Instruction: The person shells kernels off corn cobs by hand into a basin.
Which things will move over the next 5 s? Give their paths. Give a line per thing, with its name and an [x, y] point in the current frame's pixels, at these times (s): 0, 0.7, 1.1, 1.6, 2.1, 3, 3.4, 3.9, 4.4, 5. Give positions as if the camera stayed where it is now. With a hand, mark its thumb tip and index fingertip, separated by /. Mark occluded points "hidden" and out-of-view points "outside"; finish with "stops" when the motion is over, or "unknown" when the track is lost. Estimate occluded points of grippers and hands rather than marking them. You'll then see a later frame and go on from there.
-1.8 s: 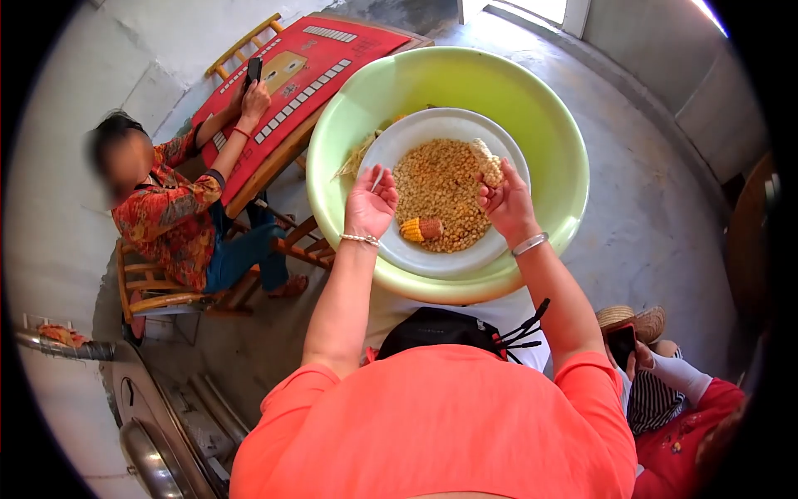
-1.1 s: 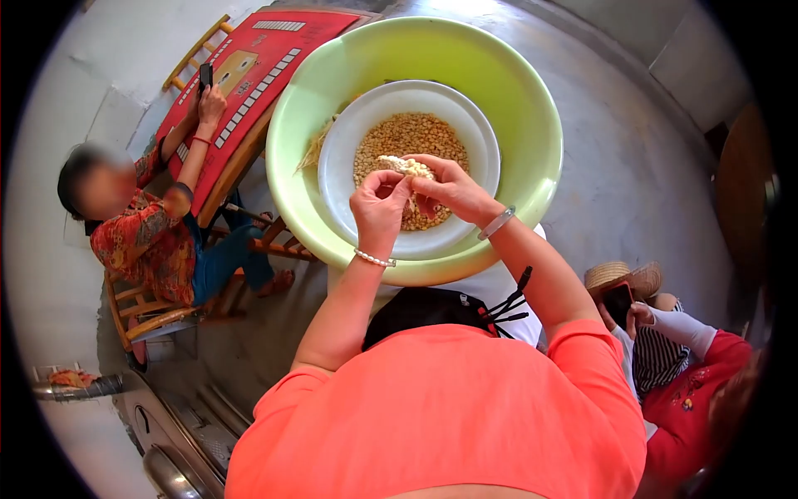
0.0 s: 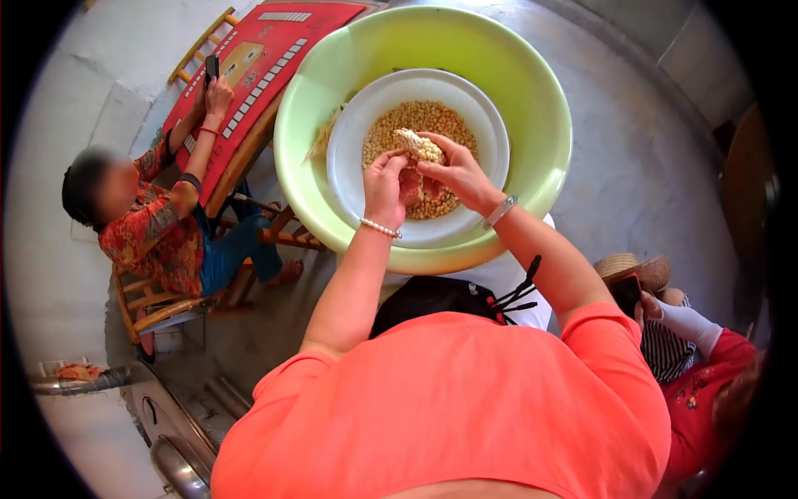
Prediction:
pale partly shelled corn cob: [420, 146] [417, 155] [412, 161] [416, 157] [415, 161] [414, 164] [413, 168] [414, 176] [411, 177] [413, 183]
left hand: [402, 156]/[408, 152] [409, 160]/[412, 168] [406, 163]/[410, 169] [410, 165]/[409, 170] [410, 171]/[405, 172] [414, 170]/[414, 176] [408, 171]/[408, 178] [404, 181]/[408, 184] [405, 175]/[407, 183] [408, 183]/[409, 186]
right hand: [421, 161]/[415, 140] [414, 176]/[411, 150] [417, 176]/[407, 164] [416, 178]/[411, 153] [415, 185]/[412, 156] [416, 187]/[410, 159] [413, 191]/[411, 178] [417, 197]/[416, 162] [421, 194]/[414, 164] [417, 201]/[413, 174]

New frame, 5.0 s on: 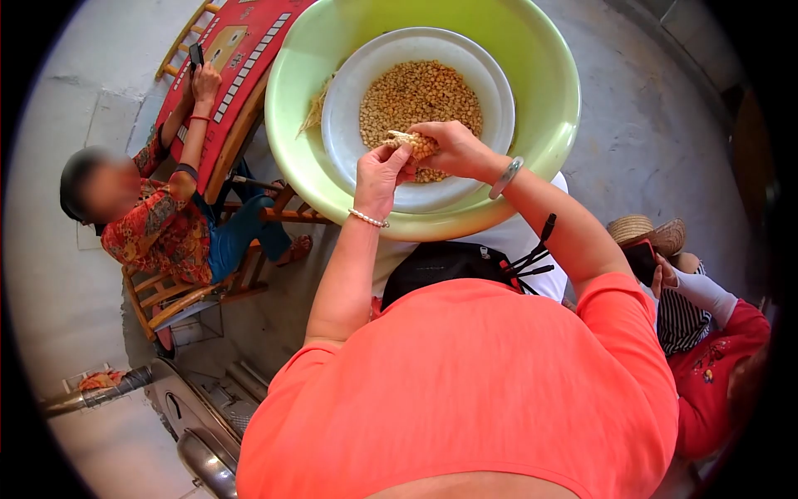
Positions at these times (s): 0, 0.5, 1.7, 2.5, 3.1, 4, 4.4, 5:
left hand: [406, 145]/[409, 148] [407, 149]/[411, 147] [407, 145]/[408, 144] [407, 150]/[410, 146] [403, 149]/[393, 140] [406, 148]/[407, 144] [404, 143]/[401, 136] [409, 156]/[406, 145]
right hand: [417, 163]/[412, 135] [419, 164]/[412, 135] [424, 158]/[419, 136] [421, 161]/[420, 147] [422, 167]/[412, 147] [424, 165]/[419, 156] [417, 163]/[413, 138] [422, 166]/[412, 148]

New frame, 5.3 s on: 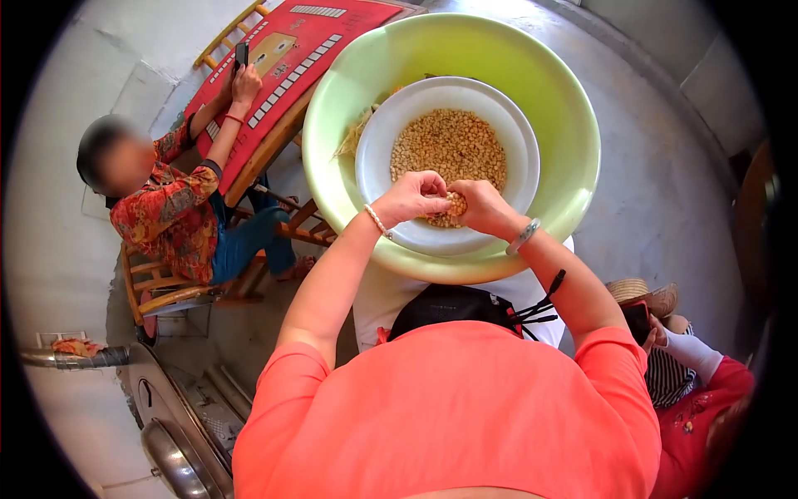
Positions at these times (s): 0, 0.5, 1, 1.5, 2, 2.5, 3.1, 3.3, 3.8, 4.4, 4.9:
pale partly shelled corn cob: [454, 202] [453, 201] [456, 193] [458, 190] [459, 186] stops
left hand: [449, 204]/[446, 199] [450, 191]/[449, 192] [456, 196]/[455, 189] [453, 178]/[452, 181] [312, 84]/[265, 70] [454, 197]/[456, 177] [457, 191]/[455, 182] [456, 190]/[456, 182] [460, 185]/[460, 180] [454, 178]/[455, 177] [453, 183]/[455, 175]
right hand: [453, 214]/[452, 199] [461, 208]/[457, 198] [458, 205]/[459, 196] [462, 201]/[466, 191] [477, 195]/[466, 161] [460, 203]/[462, 150] [468, 191]/[462, 153] [469, 190]/[463, 155] [475, 194]/[464, 150] [475, 196]/[464, 152] [464, 192]/[461, 149]

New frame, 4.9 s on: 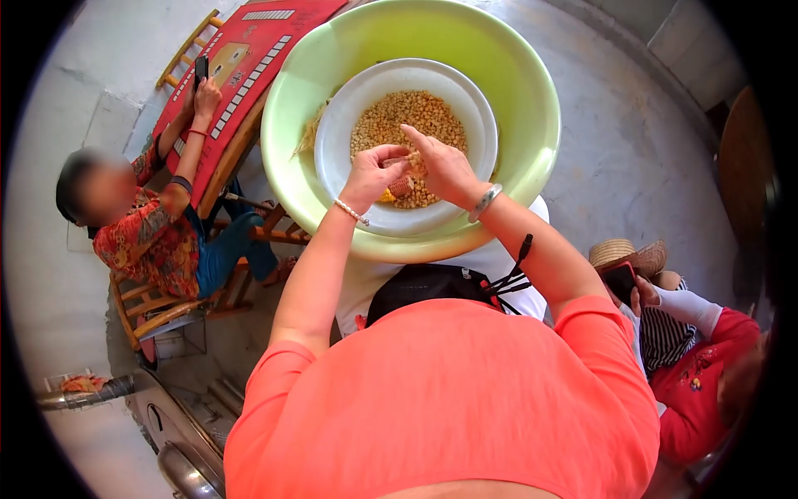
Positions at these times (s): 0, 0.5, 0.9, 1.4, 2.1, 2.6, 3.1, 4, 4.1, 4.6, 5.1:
right hand: [419, 169]/[409, 127] [406, 184]/[409, 161] [418, 177]/[425, 167] [427, 180]/[429, 173] [428, 183]/[427, 178] [419, 179]/[422, 170] [418, 187]/[424, 177] [417, 190]/[419, 178] [410, 190]/[420, 179] [414, 184]/[427, 175] [417, 176]/[425, 161]

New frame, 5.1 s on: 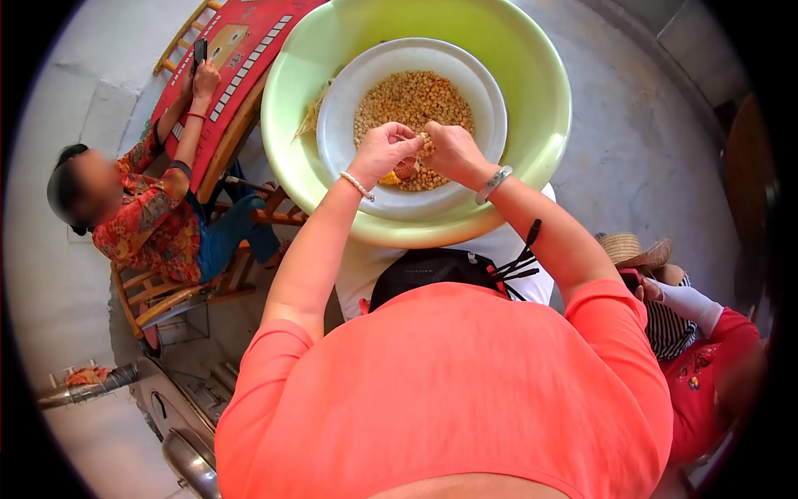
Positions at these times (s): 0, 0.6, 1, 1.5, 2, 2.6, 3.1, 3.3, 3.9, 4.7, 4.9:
left hand: [418, 140]/[417, 139] [422, 148]/[416, 127] [424, 143]/[421, 147] [421, 147]/[424, 153] [422, 146]/[423, 146] [422, 147]/[424, 145] [414, 142]/[414, 142] [422, 144]/[421, 148] [420, 147]/[422, 152] [423, 143]/[420, 159] [421, 144]/[421, 158]

